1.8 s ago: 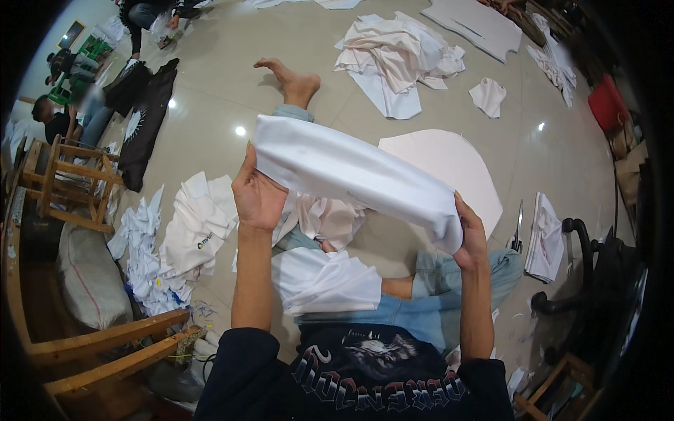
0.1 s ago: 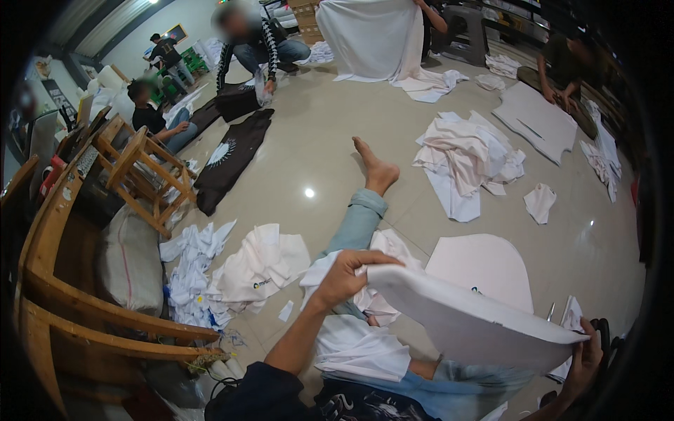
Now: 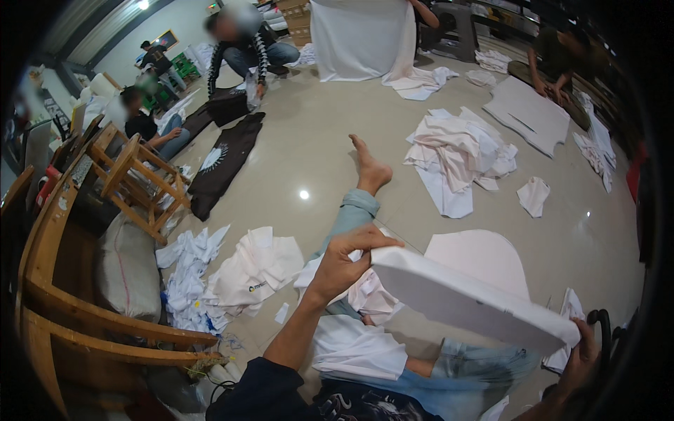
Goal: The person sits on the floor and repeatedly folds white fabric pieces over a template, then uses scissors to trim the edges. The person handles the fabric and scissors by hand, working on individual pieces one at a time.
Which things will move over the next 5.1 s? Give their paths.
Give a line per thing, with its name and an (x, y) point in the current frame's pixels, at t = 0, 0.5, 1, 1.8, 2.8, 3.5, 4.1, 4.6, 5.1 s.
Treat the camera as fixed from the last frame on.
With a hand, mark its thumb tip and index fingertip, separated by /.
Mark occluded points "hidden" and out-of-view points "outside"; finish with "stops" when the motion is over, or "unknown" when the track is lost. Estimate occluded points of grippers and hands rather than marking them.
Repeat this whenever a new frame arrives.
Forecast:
white sleeve piece with logo: (472, 302) (555, 262) (507, 252) (493, 273) (486, 276) stops
white sleeve piece with logo: hidden hidden hidden (376, 264) (389, 283) (422, 325) (395, 184) (387, 220) (479, 267)
left hand: (377, 254)/(398, 240) (439, 196)/(451, 206) (442, 237)/(446, 223) (428, 268)/(431, 247) (376, 282)/(392, 264) (359, 364)/(380, 348) (349, 170)/(369, 153) (310, 194)/(320, 181) (408, 226)/(408, 218)
right hand: (575, 340)/(577, 323) (581, 290)/(567, 281) (530, 304)/(535, 297) (514, 325)/(521, 314) (399, 280)/(402, 280) (476, 255)/(467, 243) (433, 265)/(421, 253) (459, 245)/(448, 239) (552, 292)/(545, 284)

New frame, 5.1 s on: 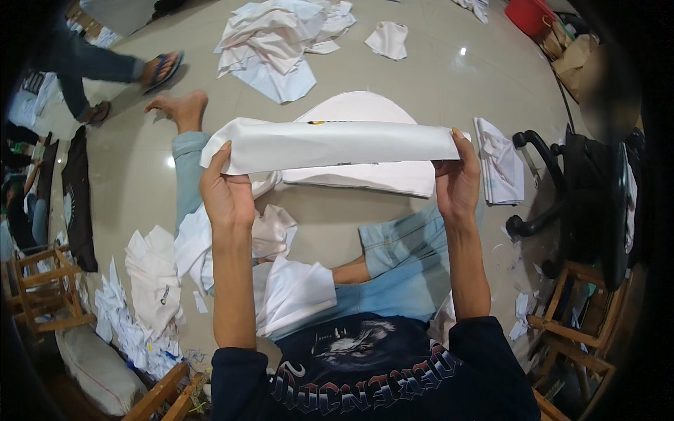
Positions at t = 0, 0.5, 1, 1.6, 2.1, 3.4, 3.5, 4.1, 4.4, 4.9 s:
white sleeve piece with logo: (337, 145) (384, 99) (362, 141) (358, 145) (346, 141) stops
white sleeve piece with logo: hidden hidden hidden hidden (264, 216) (362, 198) (412, 178) (396, 195) (341, 181) (284, 197)
white sleeve piece with logo: hidden hidden hidden hidden hidden (193, 210) (184, 206) (242, 203) stops
left hand: (225, 145)/(225, 135) (292, 92)/(290, 69) (298, 163)/(288, 138) (298, 165)/(286, 140) (264, 196)/(258, 178) (127, 191)/(149, 187) (118, 187)/(146, 183) (368, 197)/(368, 165) (316, 175)/(310, 156) (236, 216)/(257, 194)
right hand: (462, 135)/(446, 128) (477, 123)/(471, 112) (430, 176)/(431, 161) (429, 179)/(431, 163) (385, 188)/(386, 178) (375, 156)/(370, 151) (424, 143)/(418, 143) (395, 137)/(402, 134) (349, 207)/(339, 177) (355, 158)/(316, 160)

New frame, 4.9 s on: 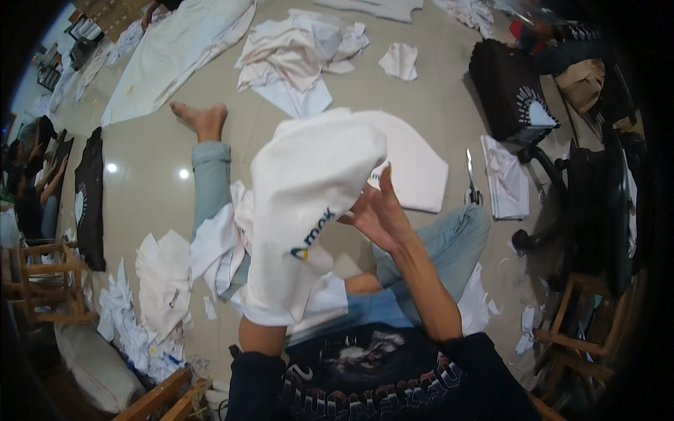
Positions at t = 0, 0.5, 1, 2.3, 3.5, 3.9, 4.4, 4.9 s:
white sleeve piece with logo: (305, 205) (352, 196) (383, 143) (381, 155) (383, 164) (373, 158) stops
white sleeve piece with blue print: (399, 61) (399, 61) (399, 61) (399, 61) (399, 61) (399, 61) (406, 56) (421, 52)
left hand: (260, 220)/(280, 201) (257, 219)/(299, 198) (311, 128)/(306, 120) (312, 142)/(304, 132) (322, 169)/(309, 145) unknown
right hand: (376, 170)/(339, 172) (446, 153)/(434, 144) (475, 144)/(475, 138) (452, 158)/(448, 157) (443, 188)/(447, 184) (443, 158)/(448, 147) (393, 79)/(405, 67) (438, 18)/(436, 28)

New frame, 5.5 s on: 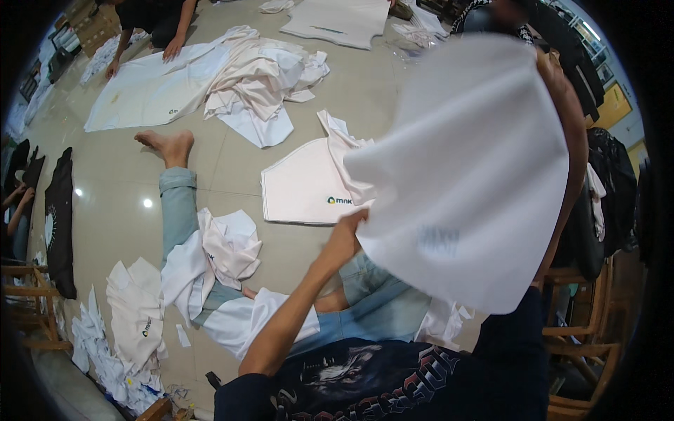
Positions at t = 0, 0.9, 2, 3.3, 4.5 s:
white sleeve piece with blue print: (469, 179) (344, 250) (287, 276) (109, 325) (127, 308)
cream sleeve piece with logo: (342, 147) (342, 147) (342, 147) hidden (205, 234)
left hand: (370, 229)/(372, 214) (338, 217)/(347, 201) (266, 235)/(260, 198) (60, 325)/(48, 315) (165, 194)/(181, 201)
right hand: (522, 68)/(501, 31) (289, 342)/(284, 330) (274, 339)/(275, 286) (375, 280)/(375, 275) (309, 204)/(287, 220)

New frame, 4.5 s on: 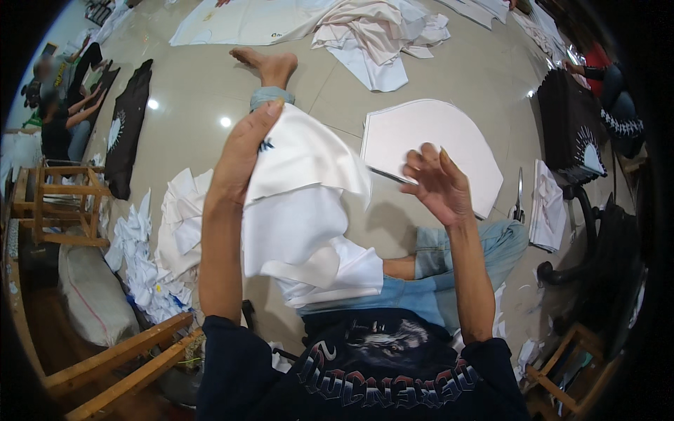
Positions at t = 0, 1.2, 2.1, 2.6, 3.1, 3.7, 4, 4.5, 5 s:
white sleeve piece with logo: hidden hidden (353, 170) (355, 187) (401, 163) (445, 202) (469, 133) (445, 147) (438, 150)
cream sleeve piece with logo: (305, 158) (327, 192) (194, 225) stops
left hand: (279, 102)/(295, 114) (290, 150)/(296, 150) (368, 207)/(359, 184) (356, 188)/(366, 179) (357, 166)/(387, 146) (354, 165)/(354, 154) (384, 95)/(372, 73) (369, 145)/(370, 123) (366, 152)/(363, 126)
right hand: (431, 163)/(403, 171) (427, 154)/(418, 180) (394, 165)/(385, 174) (402, 158)/(393, 160) (446, 181)/(397, 163) (509, 222)/(506, 212) (539, 173)/(544, 164) (492, 197)/(497, 182) (489, 198)/(495, 186)

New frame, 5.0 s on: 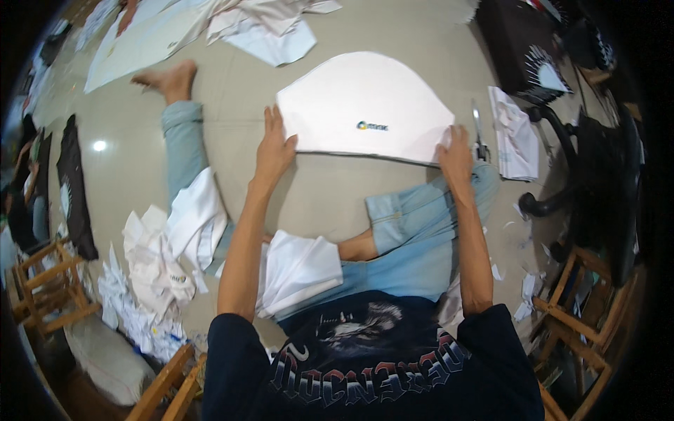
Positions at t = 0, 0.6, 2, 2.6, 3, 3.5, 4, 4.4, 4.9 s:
white sleeve piece with logo: (300, 270) (288, 243) (306, 207) (369, 169) (378, 79) (371, 107) stops
white sleeve piece with logo: (197, 221) (197, 221) (197, 221) (197, 221) (197, 221) (197, 221) (197, 221) (201, 217) (165, 201)
left hand: (292, 132)/(280, 107) (275, 213)/(276, 212) (260, 225)/(276, 208) (261, 149)/(273, 140) (281, 72)/(265, 50) (303, 131)/(292, 108) (281, 151)/(251, 128) (182, 195)/(177, 194) (121, 237)/(114, 227)
right hand: (446, 144)/(450, 130) (341, 181)/(334, 185) (383, 175)/(376, 162) (460, 162)/(457, 148) (481, 100)/(496, 88) (443, 139)/(446, 123) (454, 137)/(464, 122) (346, 172)/(342, 161) (238, 186)/(235, 173)

